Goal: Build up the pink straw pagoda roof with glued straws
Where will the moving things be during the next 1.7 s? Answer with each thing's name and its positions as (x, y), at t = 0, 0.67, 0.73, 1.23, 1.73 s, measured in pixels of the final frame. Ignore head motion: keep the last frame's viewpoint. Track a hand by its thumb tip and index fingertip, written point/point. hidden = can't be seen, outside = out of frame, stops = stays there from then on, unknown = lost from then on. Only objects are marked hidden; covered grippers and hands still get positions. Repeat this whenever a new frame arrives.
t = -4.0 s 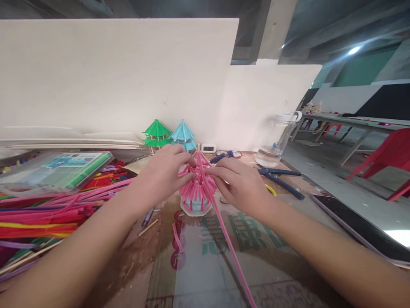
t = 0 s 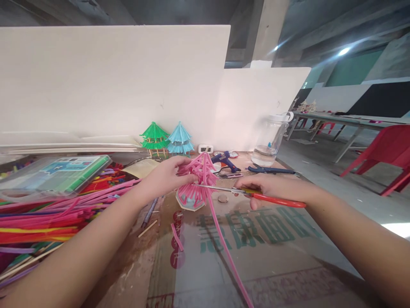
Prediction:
long pink straw: (226, 248) (222, 247) (221, 247) (193, 247) (207, 262)
red and yellow handled scissors: (250, 194) (247, 195) (247, 195) (240, 194) (254, 175)
left hand: (199, 176)/(195, 169) (200, 176)/(196, 168) (200, 176)/(197, 168) (200, 175)/(197, 170) (189, 172)/(190, 168)
right hand: (243, 207)/(240, 201) (239, 205)/(239, 199) (239, 205)/(241, 200) (235, 203)/(231, 204) (244, 185)/(248, 184)

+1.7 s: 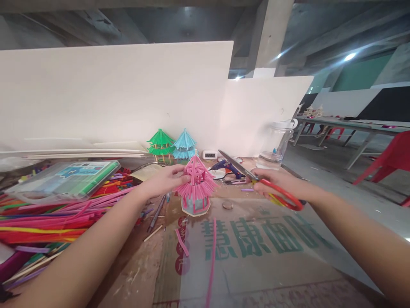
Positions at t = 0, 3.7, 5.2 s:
red and yellow handled scissors: (259, 181) (242, 195) (242, 195)
left hand: (194, 177)/(195, 173) (190, 165)/(191, 159) (197, 165)/(192, 160)

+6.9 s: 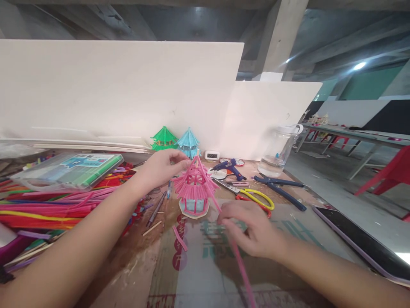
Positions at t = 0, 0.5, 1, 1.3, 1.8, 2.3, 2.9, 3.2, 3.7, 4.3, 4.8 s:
long pink straw: (236, 252) (236, 220) (239, 224) (242, 241) (242, 230) (237, 237) stops
left hand: (192, 161)/(187, 167) (195, 163)/(195, 166) (195, 164)/(196, 164) (195, 162)/(195, 165) (200, 161)/(194, 162) (209, 176)/(201, 178) (188, 141)/(183, 151) (172, 137)/(171, 143) (172, 143)/(171, 145) (202, 161)/(201, 159) (200, 158)/(201, 157)
right hand: (222, 221)/(218, 228) (224, 189)/(221, 187) (221, 189)/(221, 197) (215, 203)/(213, 212) (225, 189)/(236, 201) (219, 198)/(220, 207) (219, 200)/(219, 206) stops

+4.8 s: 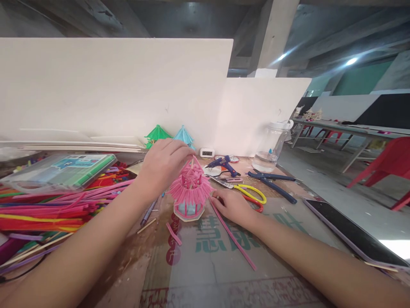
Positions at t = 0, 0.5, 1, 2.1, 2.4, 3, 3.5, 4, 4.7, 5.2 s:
blue hot glue gun: (223, 163) (223, 163) (223, 163) (223, 163) (223, 163) (223, 163) (223, 163) (223, 163) (226, 157) (229, 146)
left hand: (191, 156)/(192, 154) (189, 159)/(192, 159) (180, 139)/(182, 149) (172, 156)/(166, 163) (180, 169)/(183, 173) (168, 139)/(167, 149) (163, 145)/(162, 131) (185, 161)/(182, 165) (186, 166)/(184, 169) (185, 166)/(180, 172)
right hand: (212, 198)/(214, 203) (213, 198)/(213, 203) (212, 198)/(214, 204) (212, 198)/(214, 204) (212, 198)/(214, 204) (212, 198)/(214, 204) (214, 197)/(216, 203) (234, 170)/(233, 164) (223, 163)/(226, 164) (220, 155)/(222, 159)

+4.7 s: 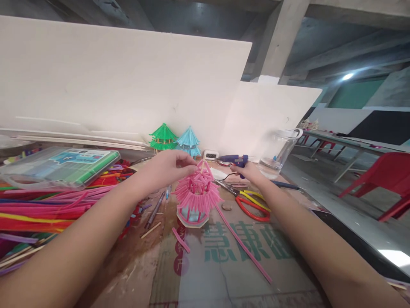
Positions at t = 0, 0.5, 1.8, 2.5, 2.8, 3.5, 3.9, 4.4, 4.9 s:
blue hot glue gun: (234, 161) (256, 151) (255, 171) (250, 171) stops
right hand: (229, 166)/(231, 168) (237, 160)/(237, 163) (231, 179)/(236, 178) (229, 179)/(230, 169) (228, 179)/(230, 173) stops

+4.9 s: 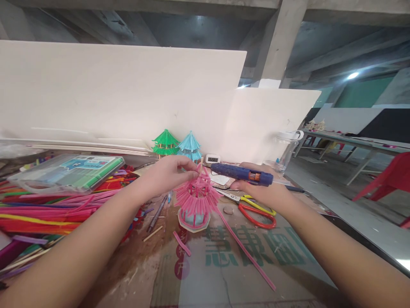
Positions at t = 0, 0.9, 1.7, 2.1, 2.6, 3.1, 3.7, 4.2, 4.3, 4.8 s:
blue hot glue gun: (243, 174) (239, 179) (238, 181) (237, 180) (237, 181) (236, 183) (239, 183) (238, 182) (238, 182) (238, 157)
left hand: (200, 174)/(197, 177) (192, 172)/(190, 175) (186, 177)/(187, 178) stops
right hand: (225, 183)/(228, 176) (228, 190)/(224, 183) (225, 190)/(228, 188) (225, 190)/(230, 181) (224, 192)/(229, 180) (223, 193)/(230, 186) (224, 194)/(227, 183) (225, 193)/(230, 188) (225, 192)/(230, 188) (230, 162)/(231, 164)

